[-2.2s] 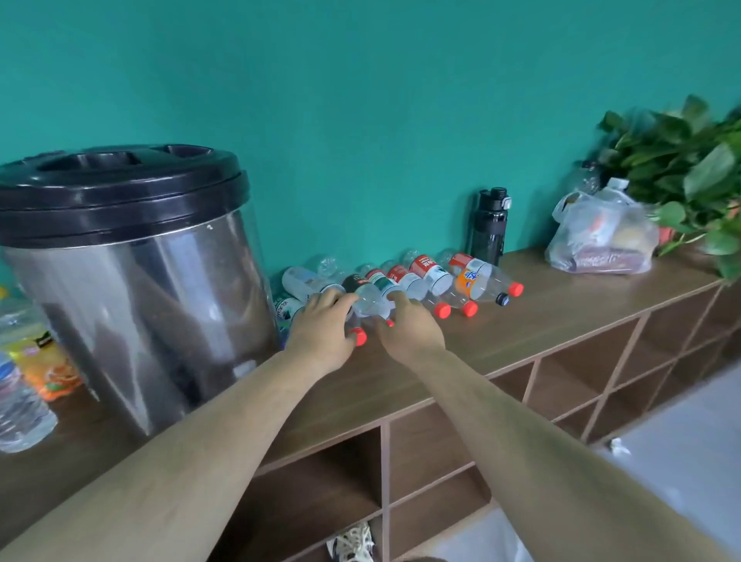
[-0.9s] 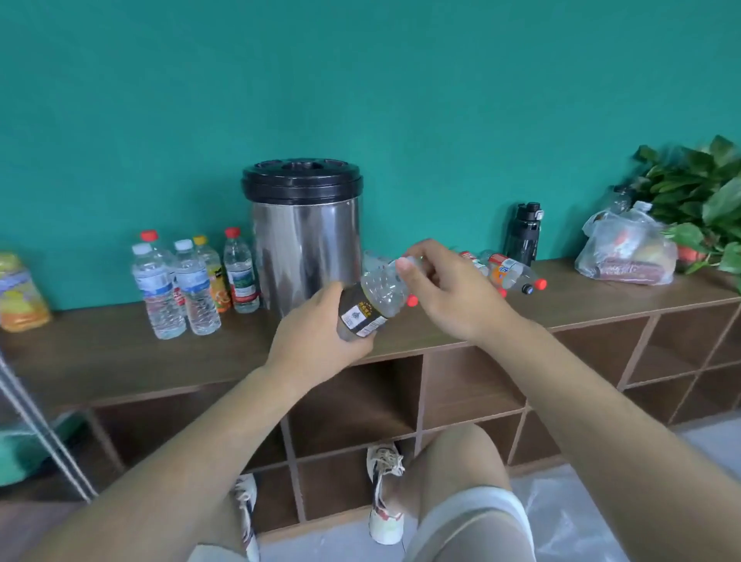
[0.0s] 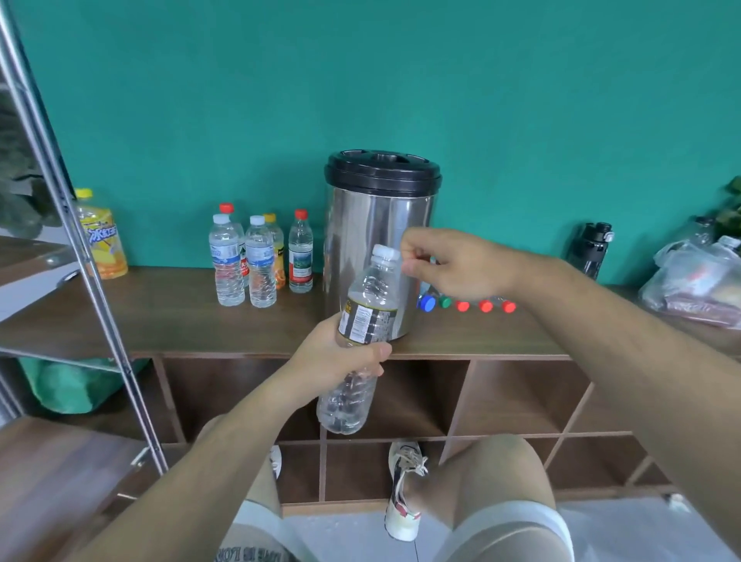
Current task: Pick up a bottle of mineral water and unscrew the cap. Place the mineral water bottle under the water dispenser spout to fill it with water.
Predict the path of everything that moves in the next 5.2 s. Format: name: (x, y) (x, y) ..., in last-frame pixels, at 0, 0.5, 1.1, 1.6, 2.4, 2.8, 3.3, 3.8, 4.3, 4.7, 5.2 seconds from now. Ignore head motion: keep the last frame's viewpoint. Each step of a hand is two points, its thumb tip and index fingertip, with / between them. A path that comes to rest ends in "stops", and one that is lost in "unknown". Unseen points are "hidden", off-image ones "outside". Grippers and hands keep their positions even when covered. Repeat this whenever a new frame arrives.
clear bottle with dark label: (362, 342) (364, 362) (364, 392) (365, 396) (368, 391) stops
white bottle cap: (386, 255) (395, 282) (403, 306) (406, 300) hidden hidden hidden (408, 319) (404, 320) (422, 333) (423, 340)
black dispenser tap lever: hidden hidden (377, 309) (377, 309) (378, 308) (379, 309) (379, 325) (380, 336) stops
left hand: (386, 353)/(380, 335) (392, 370)/(382, 345) (387, 409)/(375, 374) (384, 419)/(368, 391) (388, 408)/(369, 381) (389, 409)/(373, 381) (390, 407)/(371, 379) (389, 404)/(371, 377) (388, 405)/(370, 376) (390, 402)/(371, 375) (391, 399)/(369, 372)
right hand: (408, 265)/(422, 272) (377, 274)/(415, 298) (396, 313)/(403, 305) (404, 297)/(396, 296) (375, 305)/(378, 303) (378, 312)/(378, 308) (393, 330)/(382, 329) (399, 316)/(394, 316) (405, 324)/(394, 307) (414, 337)/(418, 323) (418, 335)/(432, 324)

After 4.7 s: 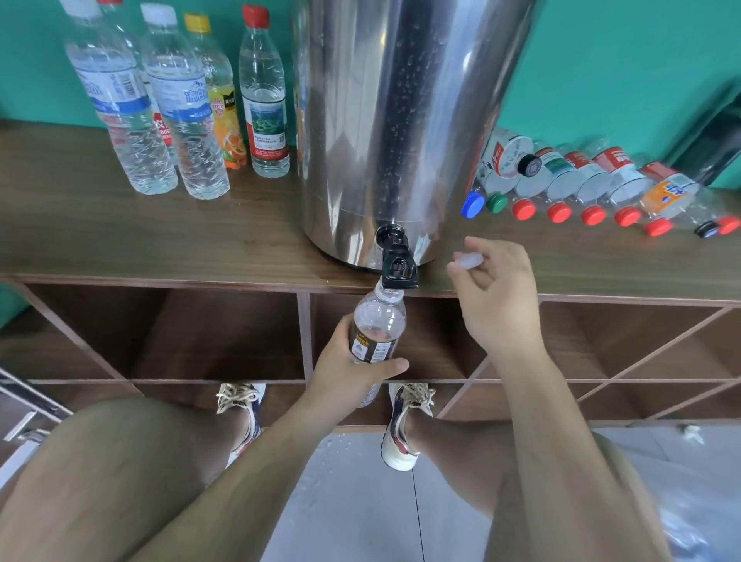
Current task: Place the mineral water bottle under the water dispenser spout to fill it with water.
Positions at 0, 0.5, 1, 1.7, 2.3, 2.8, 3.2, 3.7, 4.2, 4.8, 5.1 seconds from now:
white bottle cap: (469, 260) (466, 271) hidden hidden hidden hidden hidden hidden (457, 284) stops
black dispenser tap lever: (401, 269) (401, 269) (404, 262) (415, 258) (416, 260) (416, 260) (415, 259) (416, 260) (424, 260) stops
right hand: (455, 267)/(463, 242) (461, 262)/(484, 243) (370, 275)/(386, 230) (427, 265)/(416, 244) (429, 262)/(414, 245) (432, 261)/(415, 244) (429, 261)/(414, 242) (428, 261)/(415, 243) (420, 284)/(411, 249) stops

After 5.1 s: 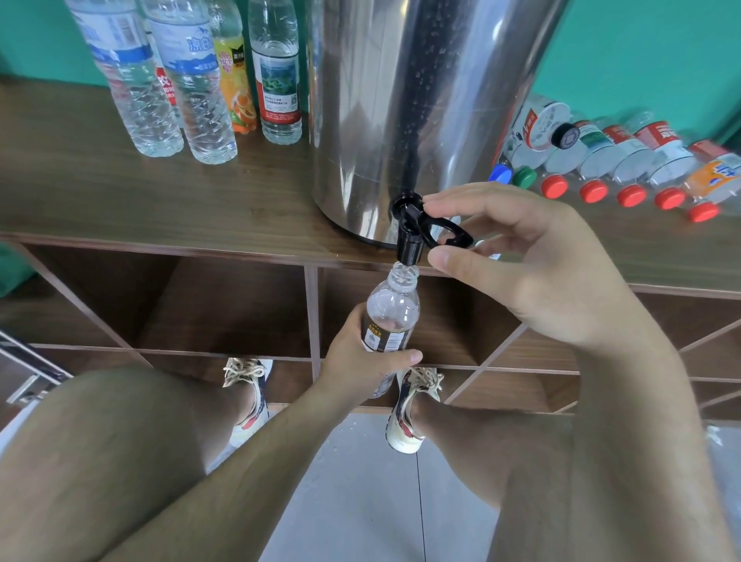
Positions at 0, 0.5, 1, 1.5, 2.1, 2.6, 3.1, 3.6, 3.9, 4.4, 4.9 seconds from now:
right hand: (436, 258)/(431, 216) (456, 245)/(433, 216) (463, 244)/(432, 215) (454, 254)/(432, 219) (449, 260)/(430, 224) (451, 257)/(435, 218) (451, 257)/(435, 216) (449, 260)/(435, 220) (450, 257)/(439, 219) (448, 257)/(436, 224) (449, 270)/(435, 226)

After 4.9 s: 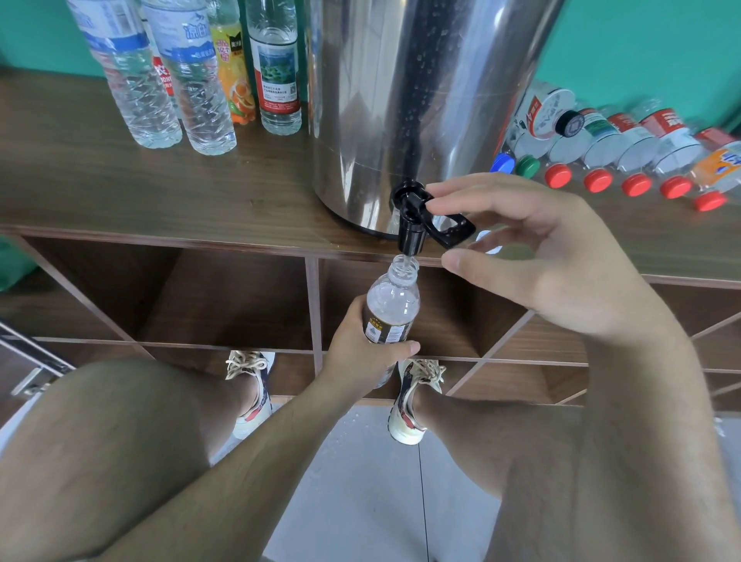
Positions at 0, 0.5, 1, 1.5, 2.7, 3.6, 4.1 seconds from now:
right hand: (451, 259)/(437, 214) (451, 261)/(438, 229) (449, 261)/(438, 229) (450, 258)/(438, 228) (450, 258)/(440, 228) (448, 254)/(440, 225) (451, 246)/(445, 222)

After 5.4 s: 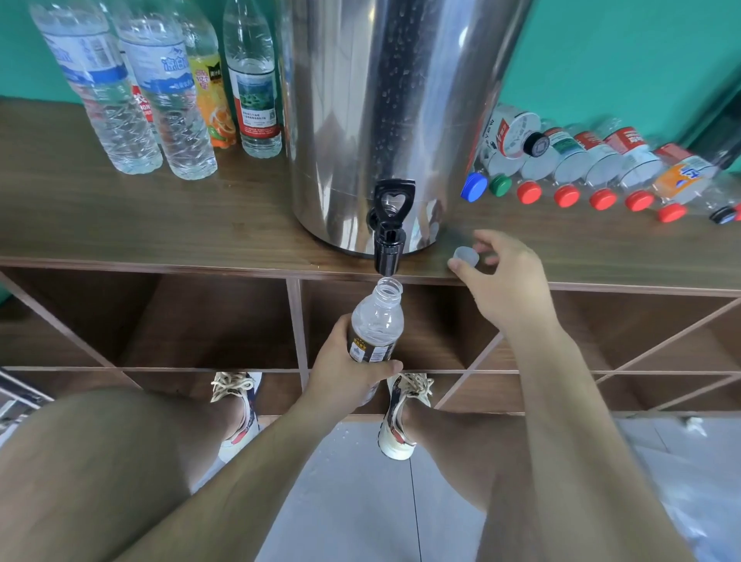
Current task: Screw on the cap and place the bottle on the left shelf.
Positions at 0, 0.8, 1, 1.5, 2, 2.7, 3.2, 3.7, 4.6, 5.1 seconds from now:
clear bottle with dark label: (374, 340) (384, 348) (386, 352) (391, 345) (394, 353) (434, 419) (164, 189) (179, 136) (223, 79) (228, 84)
white bottle cap: (465, 256) (413, 302) (416, 312) (424, 304) (425, 306) (330, 200) outside (156, 9) outside outside
left hand: (402, 365)/(370, 315) (405, 378)/(382, 329) (406, 382)/(384, 332) (407, 379)/(387, 327) (410, 386)/(389, 335) (458, 455)/(447, 361) (271, 228)/(190, 142) (225, 182)/(185, 105) (224, 152)/(215, 106) (344, 82)/(362, 15)
right hand: (453, 259)/(474, 233) (411, 317)/(406, 291) (415, 328)/(398, 300) (414, 317)/(410, 296) (410, 306)/(428, 310) (488, 284)/(566, 332) outside (123, 47)/(158, 7) (216, 96)/(246, 47) (371, 72)/(365, 61)

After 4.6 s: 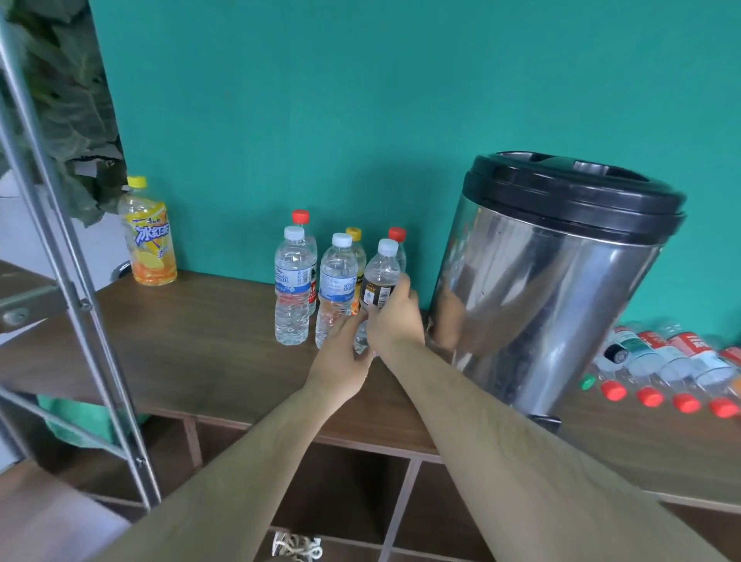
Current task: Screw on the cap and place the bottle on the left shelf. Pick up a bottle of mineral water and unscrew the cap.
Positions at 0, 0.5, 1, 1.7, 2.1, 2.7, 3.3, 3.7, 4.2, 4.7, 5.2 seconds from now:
bottle with white and orange label: (599, 344) (599, 344) (595, 329) (627, 320) (717, 357) (510, 483) (492, 533) (471, 549) outside outside (480, 535)
black bottle cap: (616, 353) (616, 353) (620, 356) (650, 346) outside outside (683, 498) (623, 492) (621, 435) (600, 412) (585, 395)
left hand: (371, 345)/(369, 312) (520, 361)/(529, 321) (654, 373)/(670, 349) (655, 349)/(677, 305) outside outside/(664, 557) outside outside unknown
right hand: (374, 308)/(397, 277) (537, 355)/(527, 341) (669, 389)/(667, 375) (684, 350)/(692, 349) outside outside outside outside (700, 502)/(681, 477) (622, 415)/(605, 424) (590, 412)/(563, 400)

